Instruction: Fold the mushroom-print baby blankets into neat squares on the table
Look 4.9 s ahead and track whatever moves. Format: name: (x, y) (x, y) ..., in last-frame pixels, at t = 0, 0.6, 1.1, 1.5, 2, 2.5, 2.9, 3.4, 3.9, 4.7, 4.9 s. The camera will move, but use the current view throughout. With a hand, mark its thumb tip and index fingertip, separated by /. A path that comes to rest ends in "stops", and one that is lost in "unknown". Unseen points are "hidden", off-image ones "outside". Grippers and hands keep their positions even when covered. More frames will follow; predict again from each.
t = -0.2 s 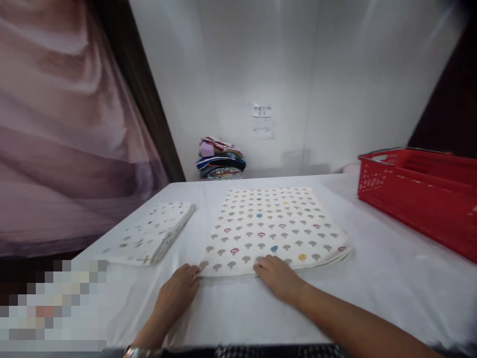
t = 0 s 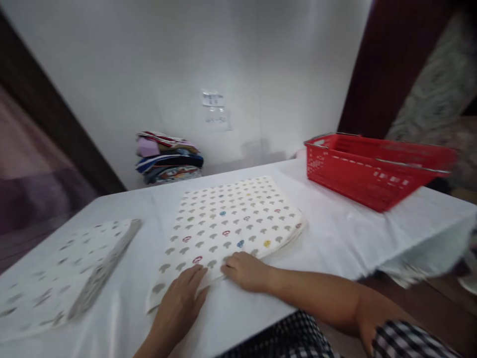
left hand: (203, 286)/(204, 271) (235, 272)/(236, 261) (299, 228)/(298, 230) (299, 228)/(299, 231) (298, 227)/(298, 232) (302, 230)/(300, 232) (293, 221)/(294, 222) (294, 221)/(294, 223) (293, 220)/(293, 221) (294, 221)/(294, 222) (290, 215)/(290, 217)
right hand: (226, 275)/(227, 273) (319, 233)/(313, 229) (305, 231)/(306, 231) (306, 231)/(300, 225) (308, 230)/(302, 229) (308, 227)/(302, 225) (309, 230)/(301, 224) (309, 227)/(301, 223) (308, 224)/(302, 221) (308, 222)/(303, 217) (308, 232)/(300, 228)

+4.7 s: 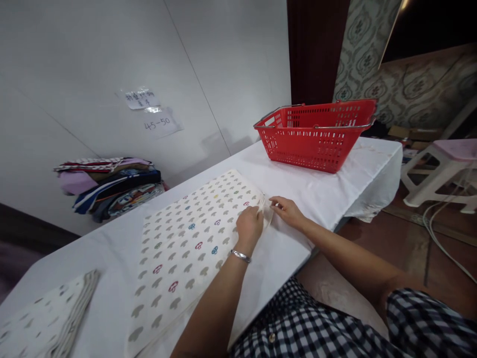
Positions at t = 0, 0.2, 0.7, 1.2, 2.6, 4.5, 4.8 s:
left hand: (259, 213)/(260, 213) (254, 209)/(255, 209) (264, 214)/(266, 215) (268, 217)/(271, 219) (266, 229)/(268, 227) (263, 238)/(266, 232) (248, 251)/(251, 244)
right hand: (272, 208)/(267, 205) (276, 216)/(268, 215) (277, 211)/(269, 212) (274, 212)/(269, 214) (276, 215)/(268, 217) (277, 227)/(271, 228) (276, 227)/(269, 226)

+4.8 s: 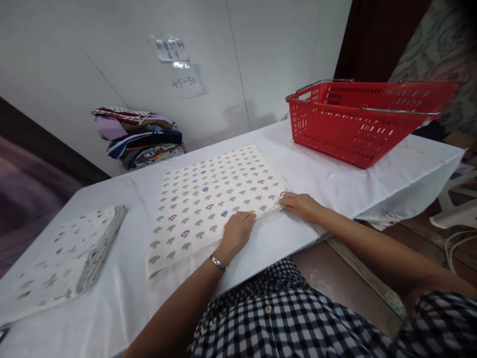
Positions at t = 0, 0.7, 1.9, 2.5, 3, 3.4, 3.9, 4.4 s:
left hand: (253, 222)/(257, 217) (256, 223)/(259, 217) (267, 219)/(266, 219) (265, 216)/(266, 217) (270, 223)/(269, 219) (265, 217)/(269, 218) (265, 219)/(269, 220) (266, 227)/(273, 226)
right hand: (285, 207)/(278, 206) (286, 207)/(278, 205) (282, 209)/(277, 207) (283, 210)/(278, 208) (283, 207)/(278, 206) (286, 209)/(281, 207) (292, 207)/(286, 207) (261, 204)/(254, 195)

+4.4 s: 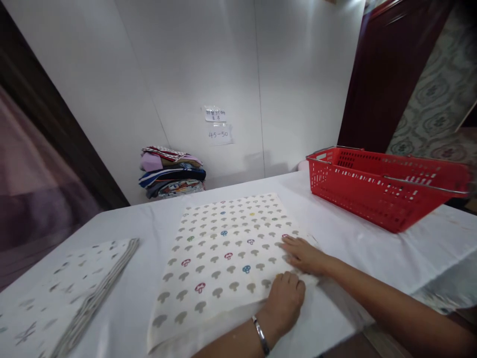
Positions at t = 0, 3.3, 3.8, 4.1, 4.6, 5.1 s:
cream mushroom-print baby blanket: (234, 242) (239, 248) (240, 249) (240, 250) (237, 242) (236, 245)
right hand: (289, 261)/(280, 247) (229, 208)/(230, 201) (246, 203)/(249, 197) (258, 200)/(260, 196) (290, 218)/(288, 213) (309, 289)/(294, 278)

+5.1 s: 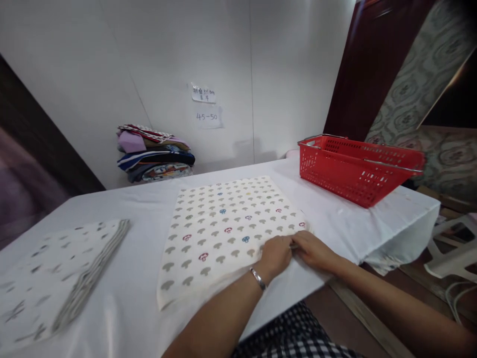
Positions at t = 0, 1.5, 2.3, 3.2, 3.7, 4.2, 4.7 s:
left hand: (288, 248)/(290, 244) (264, 257)/(264, 253) (272, 252)/(274, 252) (272, 257)/(274, 256) (270, 258)/(274, 255) (239, 269)/(246, 263) (238, 269)/(246, 265)
right hand: (298, 250)/(286, 243) (290, 247)/(284, 243) (290, 247)/(283, 243) (288, 252)/(281, 247) (280, 255)/(274, 251) (281, 254)/(276, 254) (270, 256)/(262, 254)

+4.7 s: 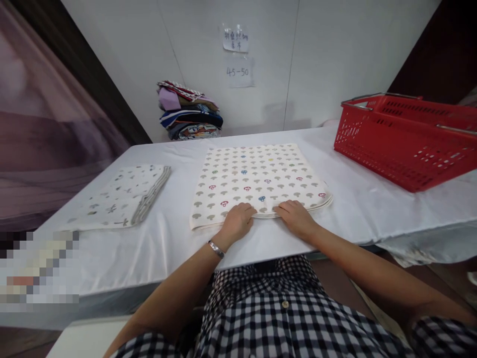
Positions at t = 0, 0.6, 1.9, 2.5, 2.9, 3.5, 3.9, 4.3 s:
left hand: (249, 218)/(256, 216) (224, 223)/(225, 217) (220, 222)/(225, 222) (222, 223)/(227, 222) (219, 227)/(225, 227) (223, 226)/(228, 223) (229, 227)/(228, 224) (228, 226)/(228, 224)
right hand: (279, 214)/(273, 212) (264, 216)/(259, 216) stops

